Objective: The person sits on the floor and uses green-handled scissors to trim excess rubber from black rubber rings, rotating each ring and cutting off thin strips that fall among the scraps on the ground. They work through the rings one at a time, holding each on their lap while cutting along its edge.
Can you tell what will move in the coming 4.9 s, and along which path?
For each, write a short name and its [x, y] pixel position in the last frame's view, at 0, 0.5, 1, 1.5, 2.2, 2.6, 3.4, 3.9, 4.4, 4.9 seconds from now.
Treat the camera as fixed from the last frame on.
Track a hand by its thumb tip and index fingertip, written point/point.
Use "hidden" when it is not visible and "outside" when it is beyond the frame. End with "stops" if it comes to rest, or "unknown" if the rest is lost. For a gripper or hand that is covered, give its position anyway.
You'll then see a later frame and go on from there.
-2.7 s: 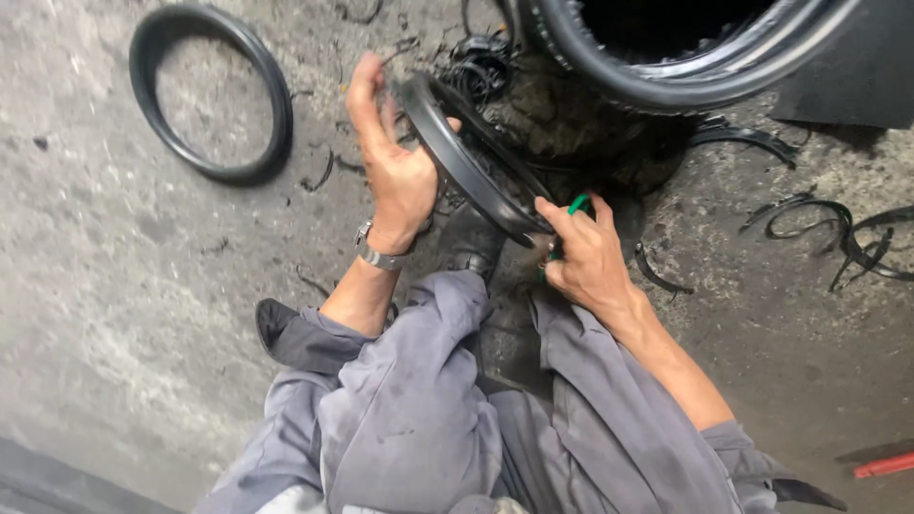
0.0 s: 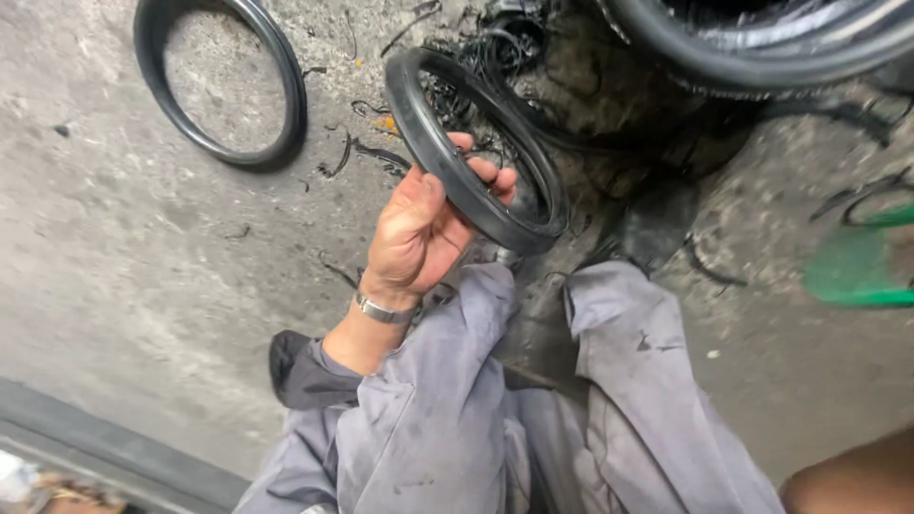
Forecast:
black rubber ring: [477, 150] [444, 156] [483, 145] [495, 148] [496, 147] [503, 149] [521, 167] [501, 170] [510, 166] [515, 166]
green-handled scissors: hidden [673, 261] [585, 267] [577, 262] [582, 266] [584, 267] [581, 268] [594, 281] stops
left hand: [428, 180]/[463, 142] [407, 208]/[431, 134] [428, 175]/[448, 134] [440, 187]/[461, 144] [460, 198]/[476, 156] [478, 207]/[492, 165] [523, 253]/[537, 213] [439, 191]/[471, 154] [461, 203]/[486, 166] [479, 214]/[497, 175]

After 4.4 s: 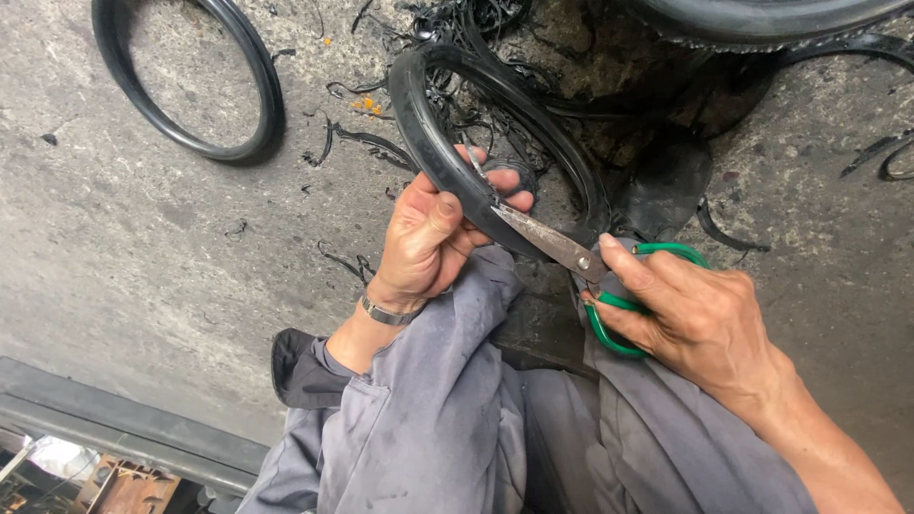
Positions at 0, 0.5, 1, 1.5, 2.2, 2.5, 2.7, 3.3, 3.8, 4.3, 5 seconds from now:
black rubber ring: [497, 151] [503, 151] [517, 158] [508, 153] [510, 150] [503, 147] [504, 151] [490, 145] [506, 156] [519, 159] [487, 133]
green-handled scissors: [590, 267] [593, 266] [591, 247] [603, 269] [625, 234] [595, 269] [589, 266] [592, 262] [582, 266] [587, 258] [601, 275]
left hand: [446, 196]/[472, 152] [467, 206]/[485, 161] [503, 227]/[523, 183] [475, 211]/[501, 164] [466, 206]/[493, 162] [448, 193]/[478, 152] [447, 197]/[476, 156] [382, 166]/[421, 124] [438, 198]/[464, 155] [491, 226]/[506, 179] [421, 183]/[455, 138]
right hand: [597, 310]/[606, 236] [601, 311]/[609, 239] [595, 294]/[607, 228] [607, 307]/[617, 239] [607, 269]/[638, 208] [602, 300]/[615, 236] [593, 300]/[607, 234] [595, 299]/[611, 230] [590, 304]/[598, 236] [597, 307]/[603, 233] [610, 306]/[616, 242]

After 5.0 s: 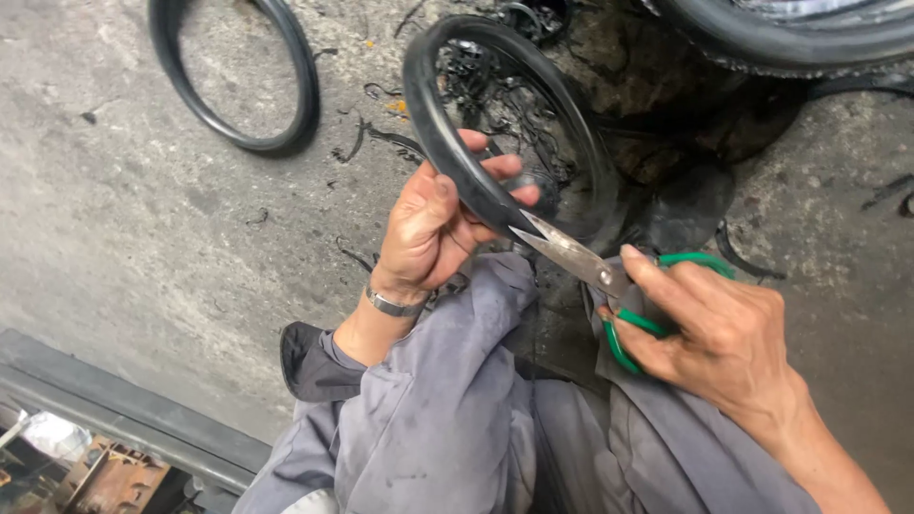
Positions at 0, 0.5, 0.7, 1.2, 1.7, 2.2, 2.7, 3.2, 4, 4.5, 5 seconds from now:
black rubber ring: [510, 134] [513, 129] [513, 126] [522, 133] [535, 139] [535, 139] [546, 141] [547, 146] [509, 125] [517, 148] [518, 144]
green-handled scissors: [611, 280] [601, 265] [600, 260] [603, 263] [632, 246] [609, 266] [605, 255] [622, 273] [617, 279] [612, 282] [605, 276]
left hand: [442, 178]/[478, 137] [456, 184]/[485, 144] [460, 185]/[486, 145] [490, 205]/[509, 161] [506, 218]/[528, 173] [508, 219]/[530, 175] [528, 233]/[542, 198] [527, 232]/[545, 184] [464, 197]/[488, 148] [456, 203]/[482, 165] [465, 203]/[486, 169]
right hand: [619, 311]/[628, 247] [608, 304]/[619, 234] [609, 302]/[613, 236] [612, 305]/[616, 238] [608, 282]/[649, 216] [613, 308]/[628, 240] [608, 300]/[624, 231] [617, 312]/[637, 247] [615, 312]/[636, 250] [612, 317]/[629, 253] [609, 317]/[619, 251]

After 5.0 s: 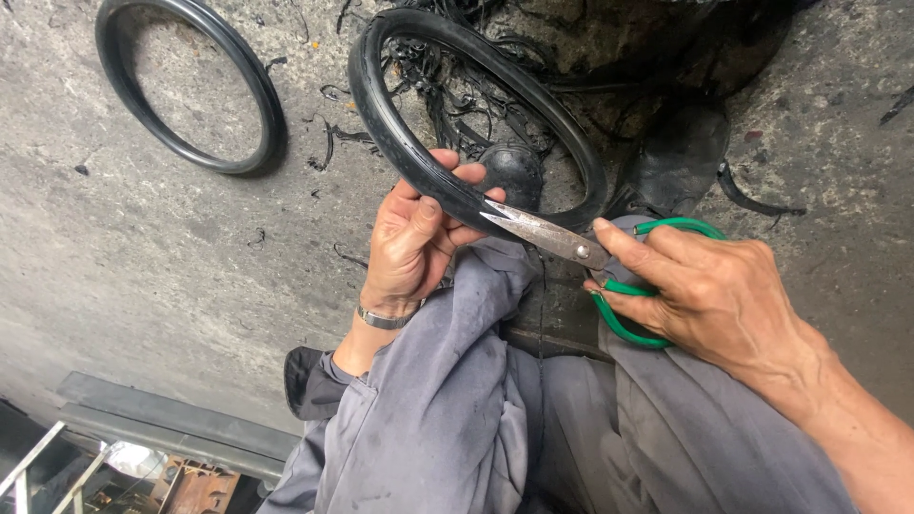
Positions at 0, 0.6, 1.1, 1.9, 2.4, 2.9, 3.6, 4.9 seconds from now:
black rubber ring: [477, 126] [480, 126] [480, 126] [482, 122] [489, 125] [495, 128] [487, 129] [500, 127]
green-handled scissors: [590, 254] [583, 250] [593, 253] [593, 249] [591, 249] [579, 227] [606, 254] [592, 248]
left hand: [431, 198]/[449, 158] [436, 198]/[456, 157] [437, 201]/[460, 162] [442, 198]/[463, 158] [462, 207]/[479, 165] [481, 208]/[494, 172] [441, 199]/[462, 160] [489, 215]/[503, 172]
right hand: [600, 296]/[599, 225] [603, 294]/[597, 220] [601, 288]/[606, 219] [609, 292]/[604, 219] [604, 291]/[602, 220] [582, 277]/[595, 202] [610, 295]/[616, 221] [600, 295]/[606, 222]

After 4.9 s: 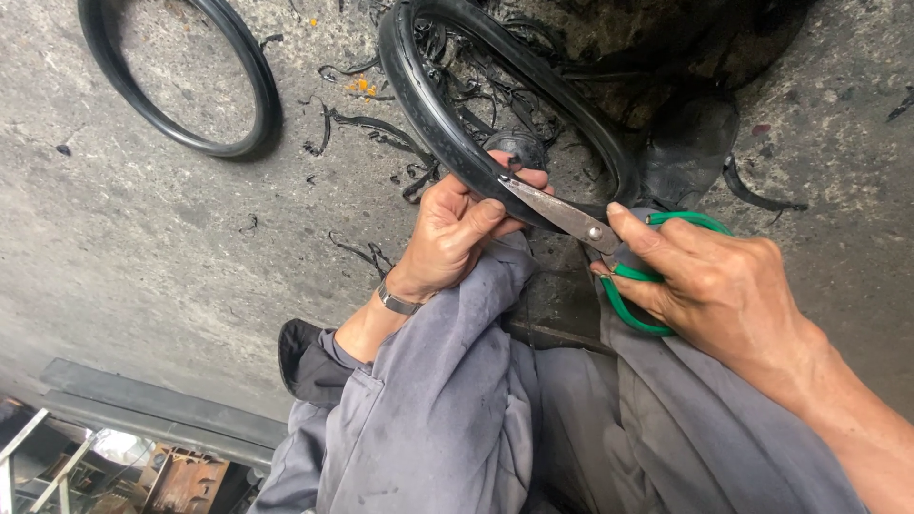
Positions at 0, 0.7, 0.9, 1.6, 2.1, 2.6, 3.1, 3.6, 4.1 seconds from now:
black rubber ring: [508, 111] [510, 118] [509, 124] [506, 119] [510, 122] [513, 123] [513, 121] [518, 123] [528, 123]
green-handled scissors: [601, 237] [637, 212] [622, 250] [612, 244] [629, 229] [614, 244] [613, 241] [611, 243] [628, 219]
left hand: [495, 203]/[510, 158] [500, 219]/[497, 149] [446, 191]/[483, 155] [449, 184]/[476, 151] [460, 186]/[488, 149] [465, 187]/[492, 152] [470, 190]/[495, 154] [491, 198]/[512, 159] [507, 206]/[517, 155]
right hand: [608, 285]/[616, 210] [620, 250]/[655, 173] [621, 287]/[633, 210] [627, 290]/[627, 213] [620, 270]/[643, 192] [612, 287]/[626, 210] [632, 291]/[630, 210] [625, 290]/[627, 211] [609, 260]/[649, 180]

